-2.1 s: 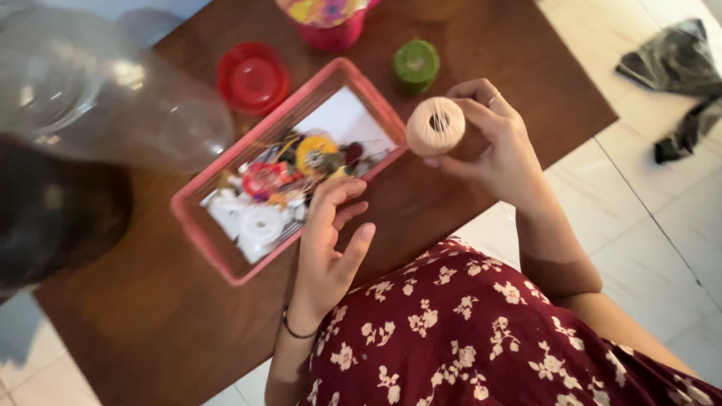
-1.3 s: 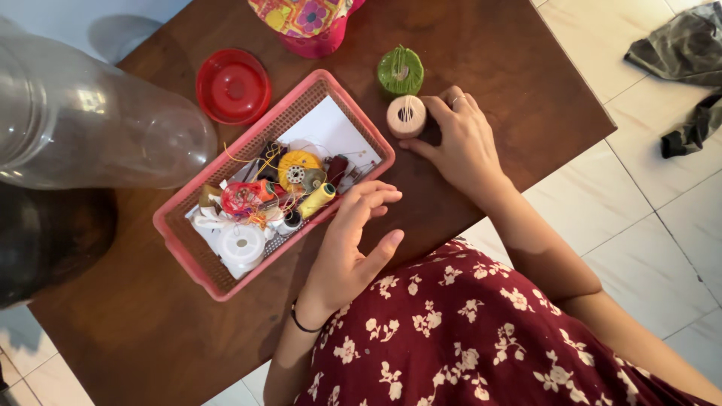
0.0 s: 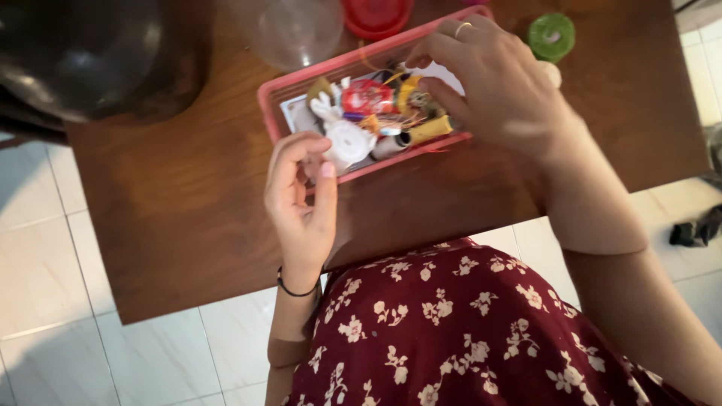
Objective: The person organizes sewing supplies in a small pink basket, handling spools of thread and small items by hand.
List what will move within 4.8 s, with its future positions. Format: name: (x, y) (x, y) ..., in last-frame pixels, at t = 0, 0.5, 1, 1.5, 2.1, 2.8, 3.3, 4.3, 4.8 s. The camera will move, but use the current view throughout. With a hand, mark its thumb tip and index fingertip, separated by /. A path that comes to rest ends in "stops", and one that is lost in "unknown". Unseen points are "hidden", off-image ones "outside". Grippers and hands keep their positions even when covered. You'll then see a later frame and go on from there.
yellow thread ball: (411, 94) (411, 94) (428, 106) (429, 103) (421, 92) (466, 31) (436, 57) (300, 157) (311, 151)
small blue and yellow tube: hidden hidden (354, 130) (355, 119) (336, 126) stops
left hand: (330, 163)/(326, 146) (391, 152)/(385, 119) (352, 140)/(351, 103) (358, 127)/(344, 87) (388, 148)/(352, 96) (383, 150)/(360, 93) (380, 141)/(335, 70) (287, 138)/(313, 120) (294, 141)/(312, 111)
right hand: (415, 82)/(420, 59) (428, 117)/(408, 83) (455, 132)/(449, 74) (454, 115)/(409, 74) (441, 128)/(425, 40) (527, 47)/outside (508, 97)/outside (460, 75)/(450, 72) (569, 23)/(575, 21)

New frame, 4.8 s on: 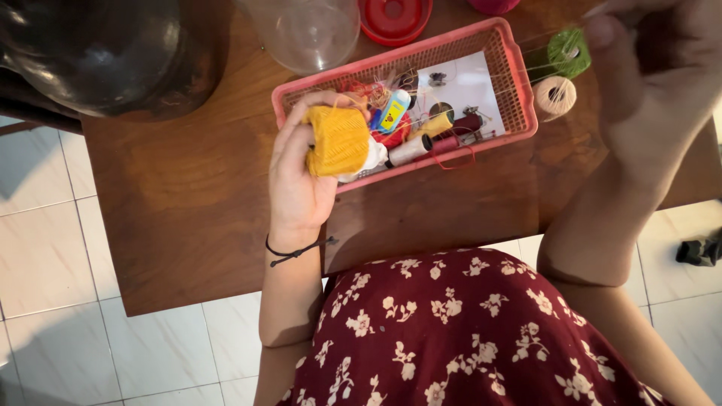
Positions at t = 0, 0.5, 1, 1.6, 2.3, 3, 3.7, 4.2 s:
yellow thread ball: (337, 141) (318, 139) (309, 130) (359, 159) (384, 152) (394, 146) (394, 96) (404, 112)
left hand: (317, 132)/(338, 104) (285, 115)/(330, 93) (273, 106)/(313, 81) (336, 124)/(367, 99) (435, 199)/(355, 78) (441, 201)/(369, 86) (412, 137)/(376, 106) (416, 147)/(376, 110)
right hand: (597, 37)/(603, 36) (446, 115)/(432, 44) (528, 74)/(518, 89) outside/(618, 31) (423, 161)/(404, 132) (414, 181)/(418, 142) (433, 142)/(395, 100) (435, 113)/(408, 96)

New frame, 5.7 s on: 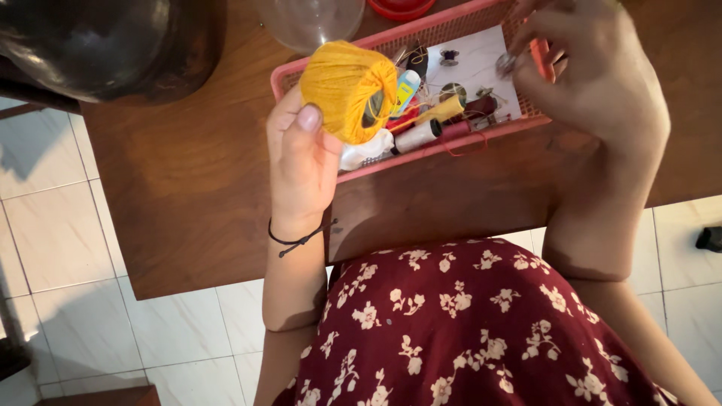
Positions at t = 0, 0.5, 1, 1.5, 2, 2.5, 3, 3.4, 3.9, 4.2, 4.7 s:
yellow thread ball: (349, 91) (401, 108) (420, 102) (334, 81) (363, 99) (331, 80) (381, 99) (497, 75) (662, 39) (619, 52) (626, 27)
small orange thread spool: hidden hidden hidden (449, 84) (438, 85) hidden hidden hidden (352, 85) stops
small metal bobbin: (505, 64) hidden hidden hidden hidden (483, 92) stops
left hand: (312, 109)/(342, 76) (370, 126)/(387, 93) (421, 139)/(387, 99) (325, 108)/(310, 79) (334, 126)/(334, 86) (313, 121)/(270, 56) (366, 141)/(314, 67) (401, 124)/(386, 85) (377, 136)/(300, 46) (487, 128)/(496, 112) (374, 86)/(369, 83)
right hand: (533, 49)/(528, 43) (429, 140)/(436, 129) (416, 110)/(428, 95) (458, 81)/(462, 74) (454, 78)/(455, 52) (539, 154)/(530, 166) (498, 102)/outside (449, 141)/(472, 72) (631, 104)/(685, 24) (705, 97)/(679, 13) (709, 57)/outside

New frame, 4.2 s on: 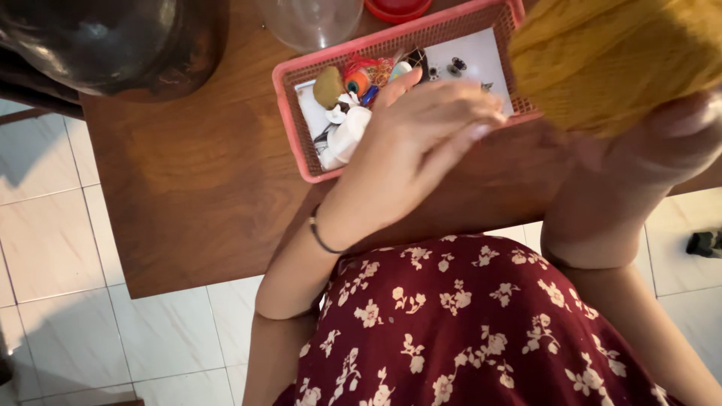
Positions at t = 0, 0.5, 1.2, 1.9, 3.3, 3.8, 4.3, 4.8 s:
yellow thread ball: (615, 59) (622, 34) (544, 42) (580, 30) (231, 87) (360, 105) (130, 99) (127, 114)
left hand: (490, 128)/(498, 112) (378, 86)/(373, 83) (424, 122)/(390, 74) (187, 173)/(207, 160) (188, 127)/(275, 70) (303, 123)/(347, 49) (76, 163)/(207, 16) (53, 158)/(180, 29)
right hand: (696, 102)/(671, 23) (701, 62)/outside (601, 71)/outside (641, 49)/outside (520, 117)/(497, 110) (516, 69)/(494, 63) (543, 50)/(529, 38) (516, 31)/(516, 12)

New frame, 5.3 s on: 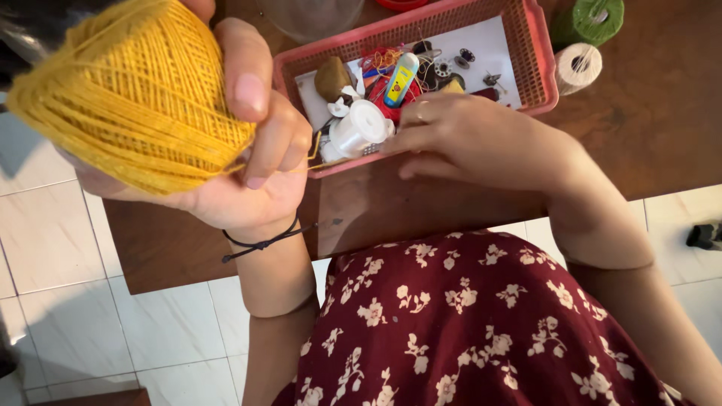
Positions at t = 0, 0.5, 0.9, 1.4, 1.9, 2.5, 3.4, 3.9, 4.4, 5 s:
yellow thread ball: (133, 98) (247, 150) (295, 196) (399, 208) (391, 212) stops
left hand: (68, 167)/(202, 23) (190, 209)/(285, 97) (265, 263)/(315, 133) (398, 241)/(399, 180) (377, 131)/(387, 138) (289, 113)/(310, 133) (415, 76)/(430, 47) (358, 145)/(368, 117) (359, 232)/(402, 226) (442, 98)/(444, 59)
right hand: (409, 173)/(392, 153) (441, 103)/(433, 84) (374, 184)/(368, 169) (435, 107)/(438, 105) (429, 108)/(418, 82) (461, 57)/(435, 48) unknown

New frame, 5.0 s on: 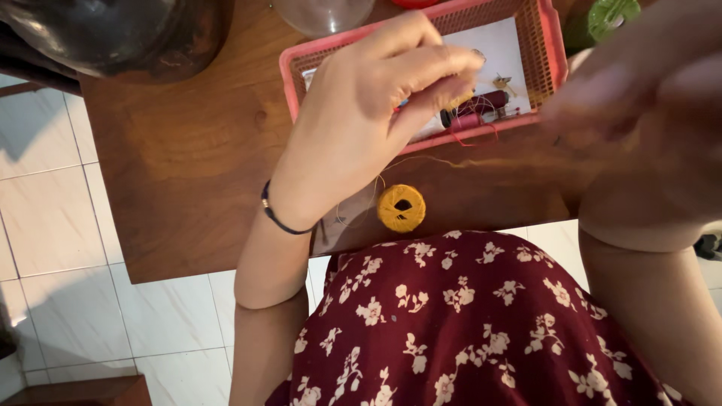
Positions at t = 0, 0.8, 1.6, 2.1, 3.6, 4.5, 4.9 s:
yellow thread ball: (400, 209) (400, 209) (400, 209) hidden (397, 193) (430, 37) (402, 25)
pink plastic basket: (424, 81) (424, 81) (424, 81) (418, 74) (407, 38) stops
left hand: (463, 95)/(469, 54) (317, 243)/(370, 195) (357, 235)/(375, 249) (428, 246)/(427, 246) (378, 101)/(390, 72) (431, 96)/(422, 18) (388, 81)/(389, 35)
right hand: (541, 92)/(537, 53) (455, 72)/(452, 54) (574, 168)/(568, 149) (459, 129)/(451, 108) (417, 219)/(394, 181) (492, 44)/outside (464, 107)/(434, 98)

